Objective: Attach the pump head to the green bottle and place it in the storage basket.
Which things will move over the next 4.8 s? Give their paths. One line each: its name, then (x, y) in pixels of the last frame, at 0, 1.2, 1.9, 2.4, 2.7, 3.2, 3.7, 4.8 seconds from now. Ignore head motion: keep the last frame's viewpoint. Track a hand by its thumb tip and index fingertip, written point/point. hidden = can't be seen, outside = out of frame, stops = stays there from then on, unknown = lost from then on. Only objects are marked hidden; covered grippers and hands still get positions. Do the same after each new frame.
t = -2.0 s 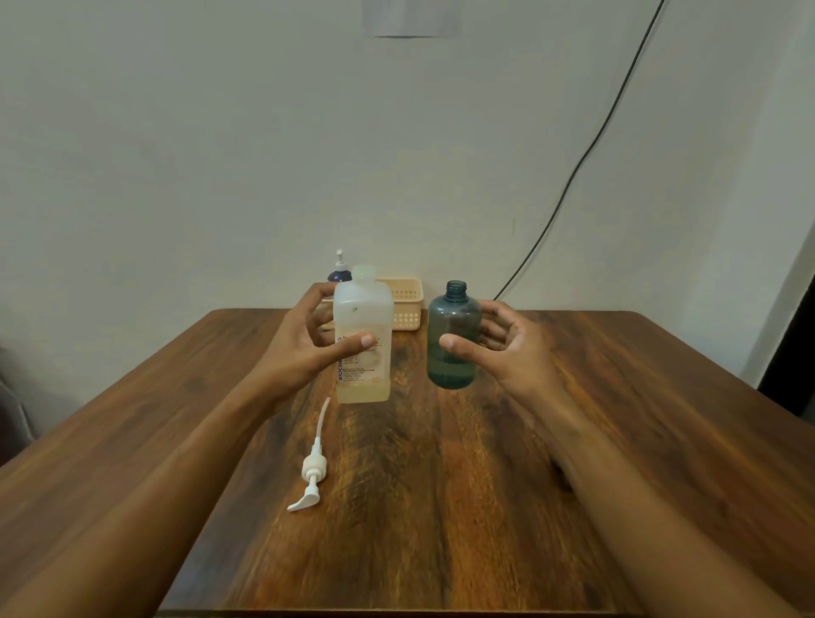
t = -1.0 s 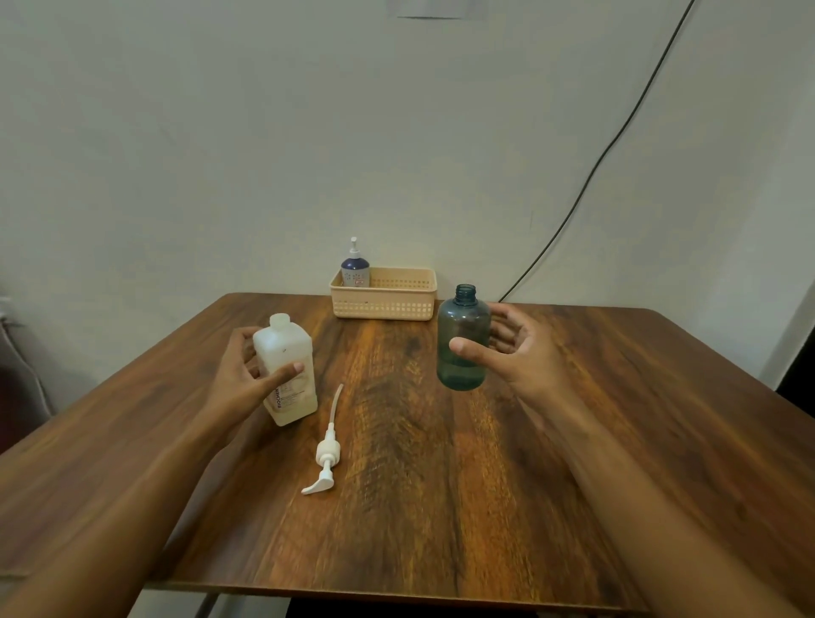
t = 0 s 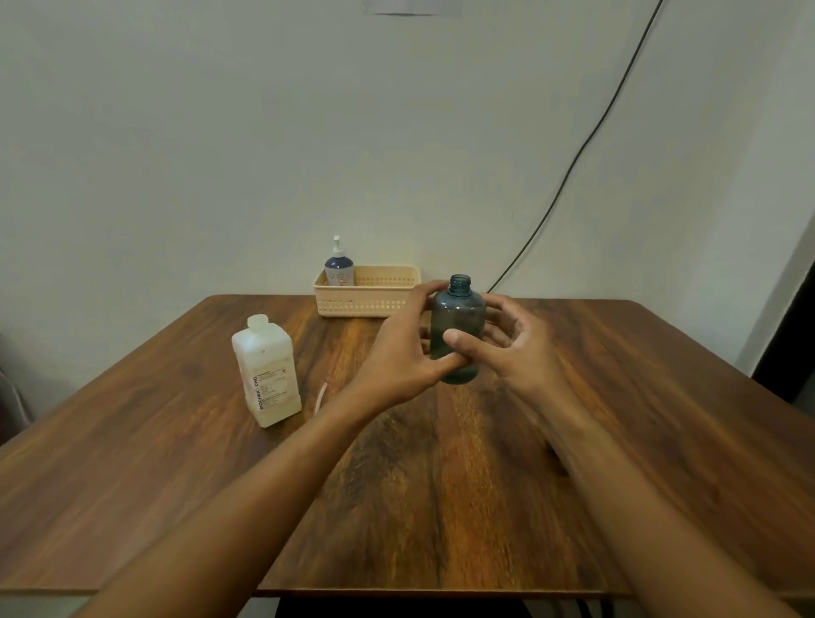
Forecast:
green bottle: (457, 333) (440, 366) (447, 365) (452, 368) (449, 366) (453, 372) (453, 375) (451, 369)
dark green pump head: hidden (555, 391) (516, 227) (465, 297) (461, 304) stops
left hand: (475, 353)/(453, 283) (462, 381)/(433, 318) (469, 382)/(441, 315) (474, 383)/(447, 316) stops
right hand: (447, 335)/(470, 294) (561, 396)/(529, 376) (515, 235)/(509, 214) (461, 306)/(454, 285) (455, 316)/(449, 296) (452, 323)/(467, 307) (451, 322)/(452, 314) (449, 312)/(445, 290)

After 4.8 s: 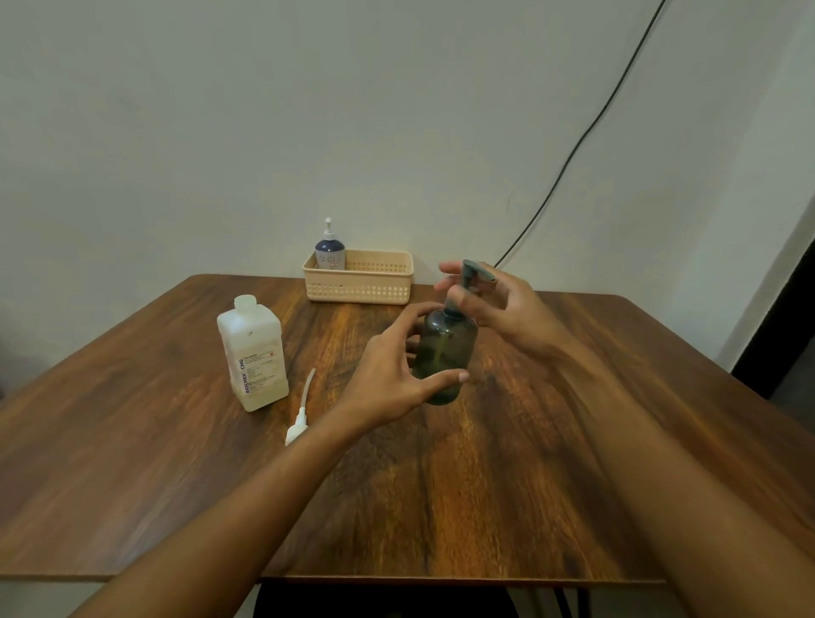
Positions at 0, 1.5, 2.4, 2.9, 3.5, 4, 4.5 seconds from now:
green bottle: (444, 357) (443, 355) (447, 354) (445, 346) (429, 303) (417, 234) (396, 243)
dark green pump head: (462, 293) (459, 290) (462, 286) (458, 278) (433, 245) (422, 190) (395, 210)
left hand: (468, 372)/(446, 303) (470, 372)/(443, 299) (474, 367)/(446, 296) (470, 358)/(442, 290) (448, 309)/(417, 269) (430, 234)/(405, 208) (406, 241)/(386, 231)
right hand: (445, 298)/(441, 276) (452, 302)/(438, 289) (436, 297)/(456, 293) (441, 292)/(449, 273) (444, 303)/(449, 278) (424, 231)/(430, 218) (402, 239)/(406, 235)

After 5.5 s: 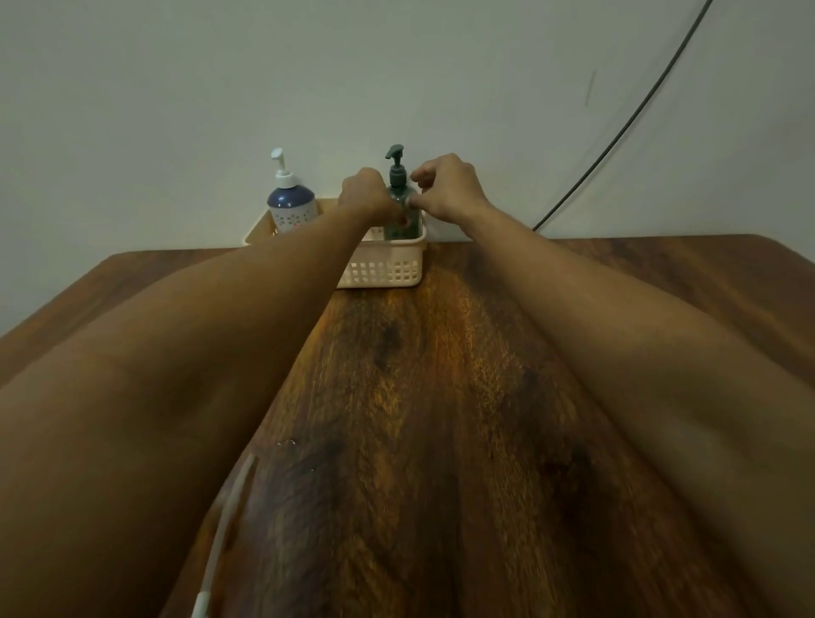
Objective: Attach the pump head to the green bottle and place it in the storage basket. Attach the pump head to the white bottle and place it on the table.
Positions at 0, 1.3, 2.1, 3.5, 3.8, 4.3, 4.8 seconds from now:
white translucent bottle: (65, 504) (65, 504) (81, 510) outside outside outside outside
white pump head: (208, 589) (208, 589) (242, 602) (712, 143) (483, 332) (477, 359) (506, 368)
left hand: (408, 215)/(382, 197) outside (83, 543)/(45, 427) outside/(381, 517) outside/(391, 516) outside/(409, 522) unknown
right hand: (409, 201)/(415, 175) outside/(180, 568) outside unknown

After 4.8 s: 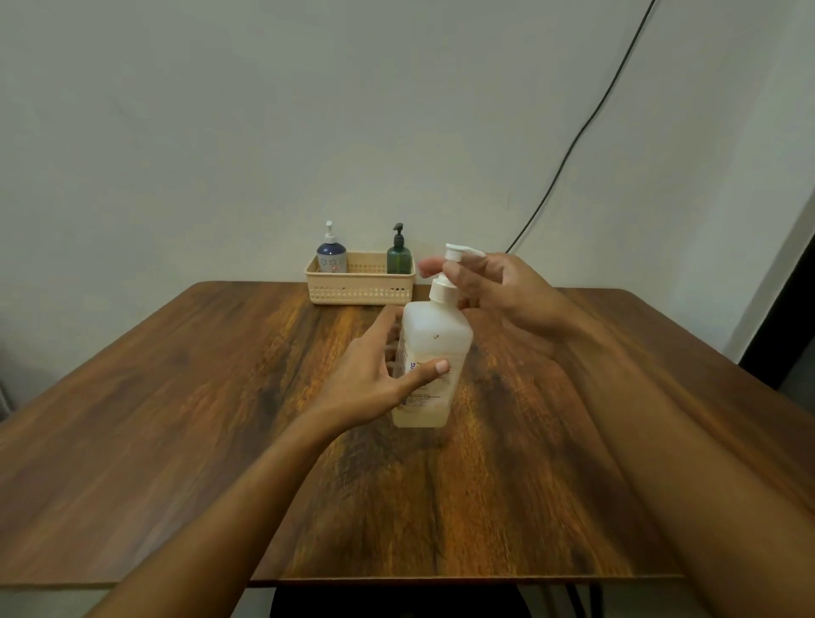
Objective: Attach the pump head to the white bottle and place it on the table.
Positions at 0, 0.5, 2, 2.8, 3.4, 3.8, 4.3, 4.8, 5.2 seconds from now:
white translucent bottle: (430, 363) (438, 369) (452, 377) (461, 377) (457, 366) (459, 369) (442, 348) (443, 345) (468, 311)
white pump head: (446, 284) (455, 290) (471, 301) (479, 298) (473, 288) (476, 286) (446, 271) (445, 270) (473, 251)
left hand: (447, 361)/(423, 307) (455, 367)/(432, 314) (469, 377)/(445, 322) (476, 371)/(457, 318) (472, 364)/(447, 310) (475, 367)/(448, 315) (456, 342)/(430, 297) (450, 337)/(431, 296) (477, 303)/(464, 271)
right hand: (443, 267)/(423, 268) (420, 308)/(435, 285) (465, 291)/(455, 281) (482, 295)/(460, 280) (470, 277)/(462, 264) (448, 295)/(468, 293) (488, 301)/(473, 284) (472, 342)/(468, 299) (488, 304)/(486, 275)

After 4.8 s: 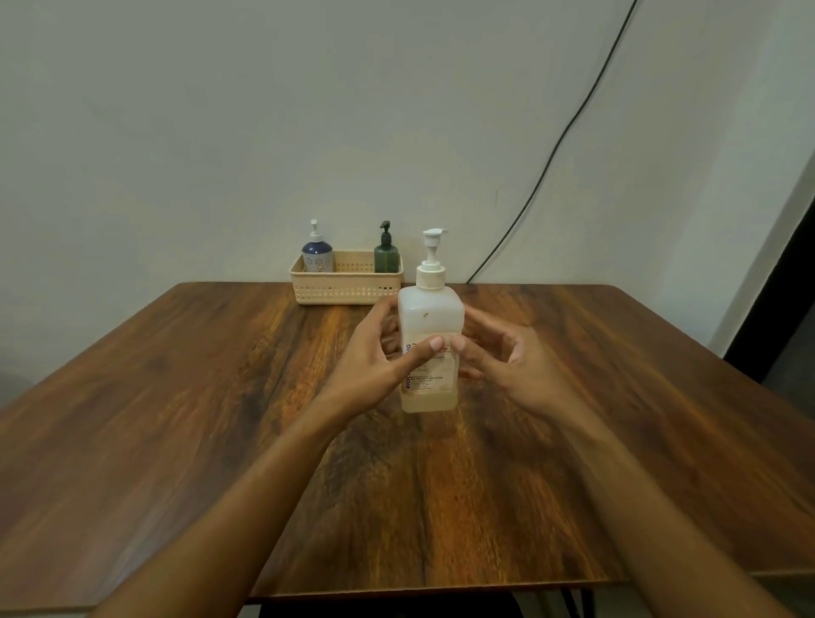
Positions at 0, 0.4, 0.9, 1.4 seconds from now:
white translucent bottle: (429, 348) (455, 313) (478, 261) (481, 267)
white pump head: (430, 270) (459, 250) (481, 220) (486, 231)
left hand: (437, 339)/(417, 296) (464, 303)/(451, 270) (484, 253)/(475, 242) (482, 262)/(475, 251)
right hand: (459, 344)/(455, 299) (475, 304)/(474, 274) (489, 254)/(493, 237) (492, 265)/(495, 250)

